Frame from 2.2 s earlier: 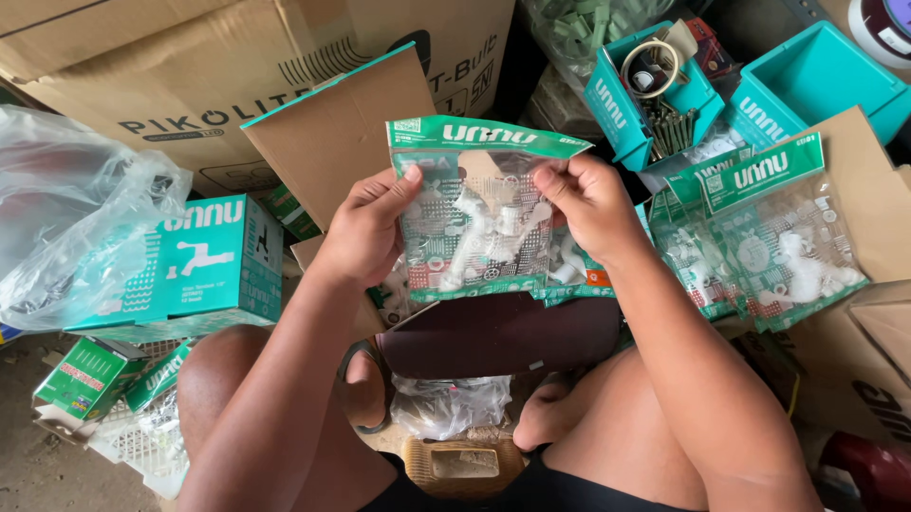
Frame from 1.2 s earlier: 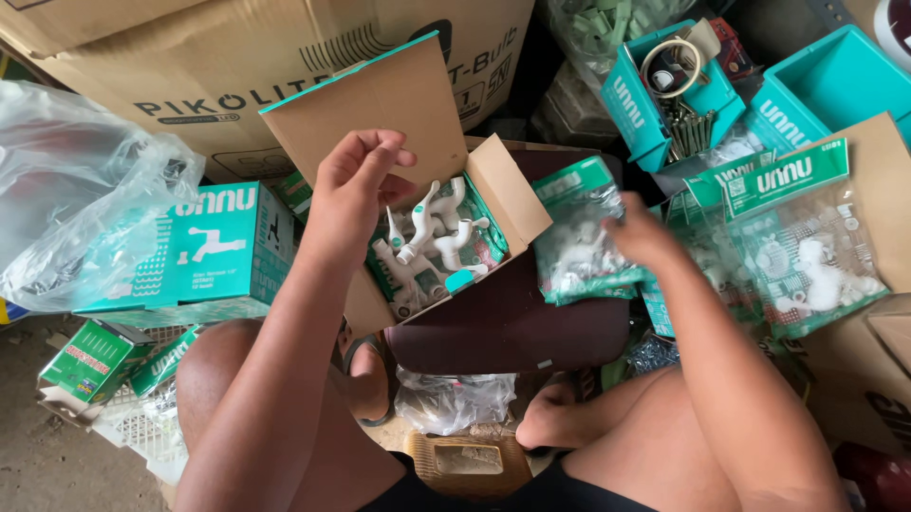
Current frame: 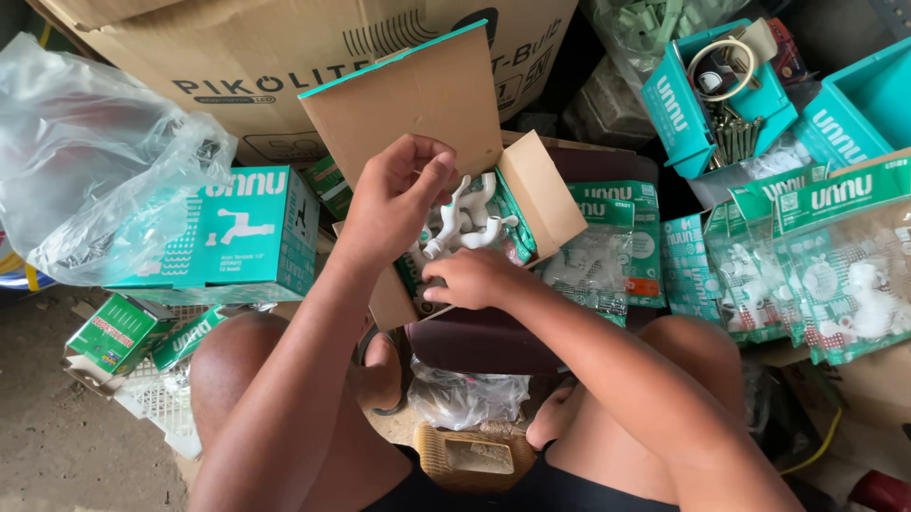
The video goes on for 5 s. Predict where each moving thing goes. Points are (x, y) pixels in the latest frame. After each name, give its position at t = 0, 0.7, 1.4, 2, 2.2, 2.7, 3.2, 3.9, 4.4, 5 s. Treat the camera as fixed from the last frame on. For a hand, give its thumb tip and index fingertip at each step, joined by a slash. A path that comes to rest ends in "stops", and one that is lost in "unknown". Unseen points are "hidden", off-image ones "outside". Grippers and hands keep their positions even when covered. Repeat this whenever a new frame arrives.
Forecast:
green and clear UNNU packet: hidden hidden hidden (516, 195) (531, 191) (558, 134) (523, 147) (523, 134) (480, 145) (512, 201)
left hand: (449, 161)/(453, 163) (452, 172)/(452, 166) (458, 177)/(454, 169) (454, 199)/(448, 185) (449, 199)/(442, 184) (482, 202)/(457, 204) (449, 182)/(457, 195) (420, 145)/(439, 154) (471, 156)/(363, 77) (486, 178)/(486, 187)
right hand: (425, 288)/(429, 285) (512, 234)/(511, 245) (508, 231)/(509, 248) (540, 223)/(550, 228) (562, 200)/(564, 200) (678, 146)/(673, 137) (624, 165)/(626, 138) (599, 154)/(608, 161) (547, 219)/(538, 224) (564, 193)/(558, 186)

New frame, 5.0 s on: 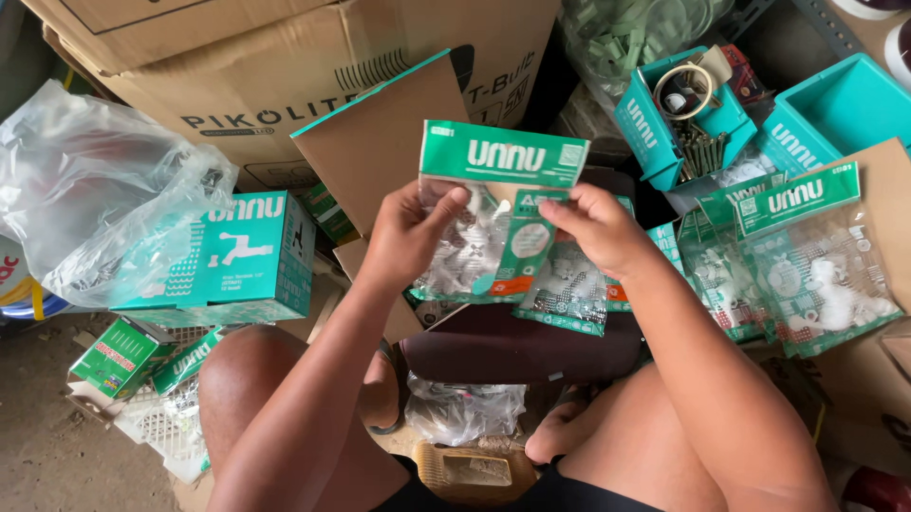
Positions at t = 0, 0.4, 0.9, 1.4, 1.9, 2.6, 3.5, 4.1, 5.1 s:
green and clear UNNU packet: (491, 213) (513, 205) (515, 192) (526, 201) (520, 217) (528, 234) (526, 229) (525, 227) (515, 259)
left hand: (464, 192)/(465, 201) (472, 220)/(478, 230) (464, 202)/(468, 227) (478, 211)/(450, 163) (487, 212)/(510, 198) (476, 278)/(510, 241) (491, 260)/(516, 248) (482, 250)/(516, 225) (485, 247)/(484, 254)
right hand: (540, 205)/(535, 199) (560, 173)/(556, 173) (577, 166)/(574, 182) (569, 173)/(578, 199) (498, 240)/(495, 204) (489, 255)/(495, 207) (502, 236)/(504, 209) (510, 227)/(514, 215) (522, 218)/(519, 215)

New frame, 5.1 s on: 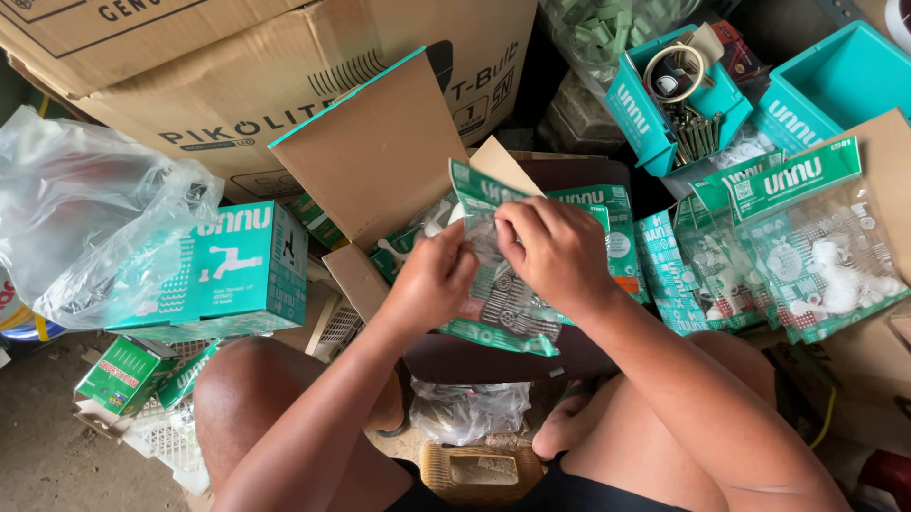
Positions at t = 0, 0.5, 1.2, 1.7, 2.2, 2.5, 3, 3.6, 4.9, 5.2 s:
green and clear UNNU packet: (501, 259) (511, 263) (478, 263) (453, 257) (457, 234) (454, 239) (373, 172) (381, 180) (496, 227) (496, 228)
left hand: (470, 248)/(470, 256) (497, 259)/(491, 227) (462, 252)/(458, 243) (422, 218)/(412, 244) (438, 242)/(424, 262) (440, 203)/(444, 208) (334, 134)/(351, 151) (331, 143)/(347, 161) (469, 180)/(491, 185) (475, 179)/(495, 190)
right hand: (505, 218)/(501, 214) (539, 179)/(541, 177) (529, 211)/(535, 169) (519, 221)/(522, 215) (521, 209)/(523, 198) (505, 204)/(523, 149) (456, 260)/(446, 247) (418, 298)/(422, 301) (499, 220)/(492, 198) (487, 229)/(490, 218)

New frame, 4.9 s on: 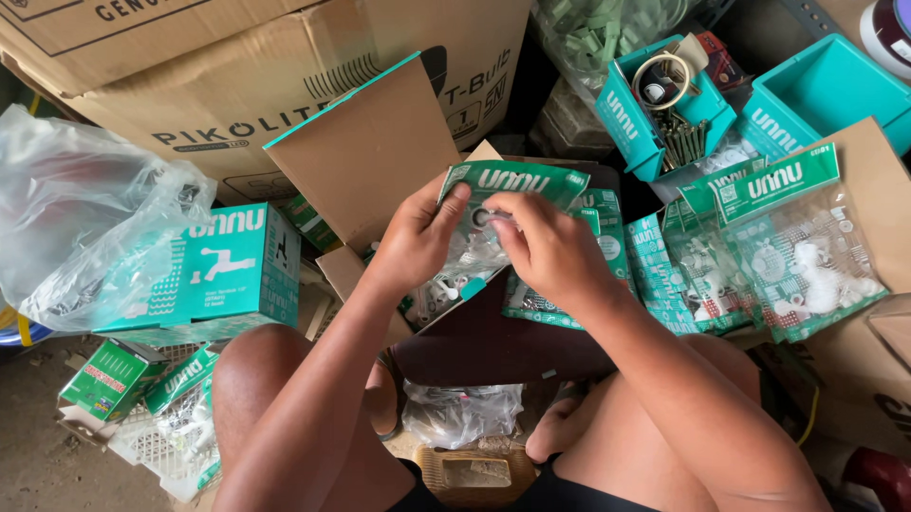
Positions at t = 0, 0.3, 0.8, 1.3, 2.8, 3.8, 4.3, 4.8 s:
green and clear UNNU packet: (491, 228) (491, 228) (455, 216) (385, 172) (447, 226) (472, 230) (475, 242) (456, 198)
white plastic tap: hidden hidden hidden hidden (470, 211) (472, 231) (465, 260) (448, 245)
left hand: (466, 181)/(487, 186) (471, 179)/(491, 191) (420, 171)/(432, 191) (324, 147)/(344, 133) (424, 183)/(422, 207) (450, 190)/(454, 220) (469, 206)/(468, 234) (395, 153)/(428, 166)
right hand: (494, 221)/(487, 199) (483, 230)/(485, 219) (448, 243)/(455, 230) (489, 196)/(494, 192) (491, 220)/(494, 184) (491, 246)/(493, 226) (489, 243)/(484, 227) (486, 229)/(562, 160)

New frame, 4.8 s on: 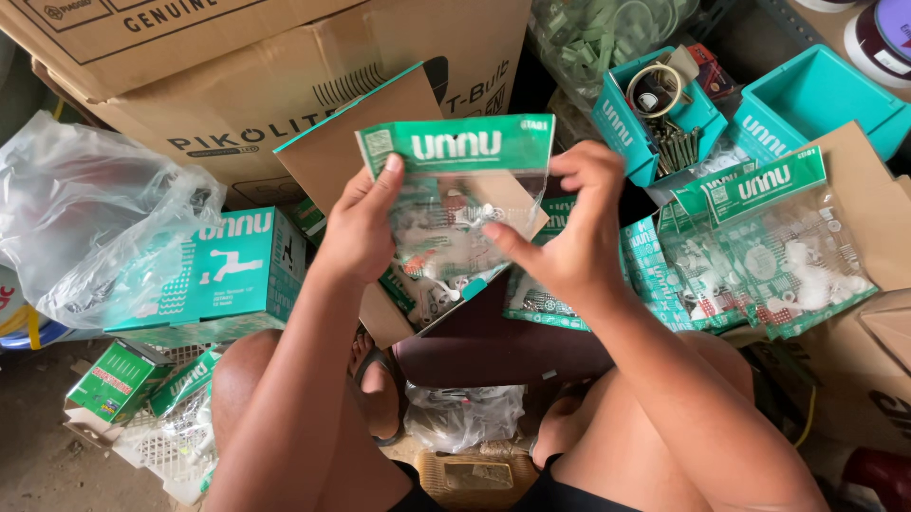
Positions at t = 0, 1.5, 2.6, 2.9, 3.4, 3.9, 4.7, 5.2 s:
green and clear UNNU packet: (455, 196) (495, 218) (479, 196) (489, 196) (590, 218) (579, 249) (560, 252) (538, 252)
white plastic tap: (448, 242) (494, 275) (477, 252) (485, 258) (585, 263) (572, 280) (554, 284) (537, 283)
left hand: (398, 154)/(429, 167) (438, 181)/(453, 188) (421, 186)/(405, 128) (419, 184)/(397, 126) (432, 174)/(399, 122) (419, 171)/(403, 138) (378, 175)/(374, 153) (370, 173)/(368, 156)
right hand: (484, 224)/(555, 159) (567, 188)/(552, 181) (558, 187)/(568, 159) (569, 179)/(583, 140) (618, 212)/(619, 175) (592, 245)/(608, 218) (580, 220)/(603, 178) (495, 238)/(495, 236)

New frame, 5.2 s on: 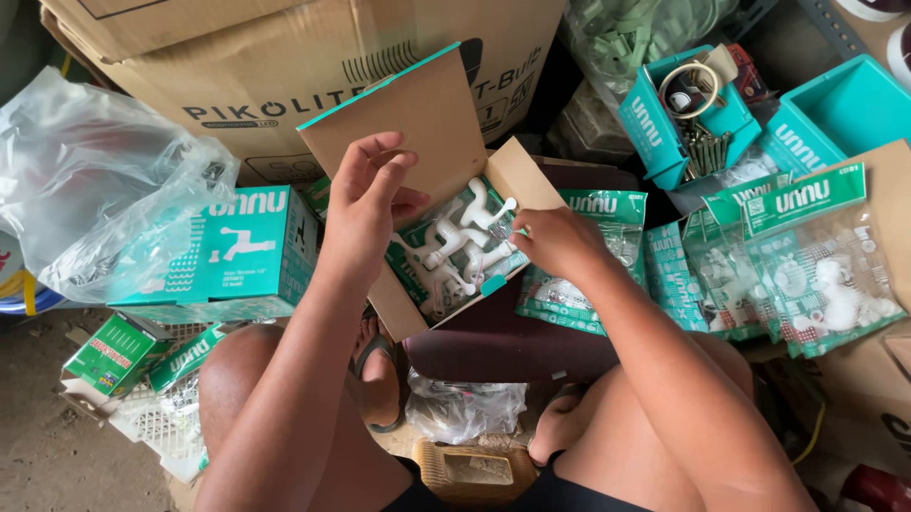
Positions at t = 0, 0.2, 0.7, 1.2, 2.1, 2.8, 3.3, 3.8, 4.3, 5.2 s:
green and clear UNNU packet: hidden hidden hidden (526, 179) (550, 214) (558, 280) (547, 295) (493, 324) (490, 350) (532, 317)
left hand: (404, 159)/(401, 140) (403, 160)/(402, 142) (404, 162)/(405, 143) (411, 163)/(411, 149) (508, 199)/(514, 203) (542, 221)/(533, 190) (540, 238)/(537, 234) (535, 255)/(537, 255) (536, 267)/(542, 271) (528, 237)/(537, 235)
right hand: (518, 234)/(517, 231) (510, 242)/(516, 253) (517, 228)/(520, 247) (562, 175)/(553, 170) (638, 183)/(642, 175) (596, 219)/(594, 224) (573, 232)/(562, 218) (559, 254)/(556, 256) (553, 275)/(553, 277) (566, 247)/(568, 253)

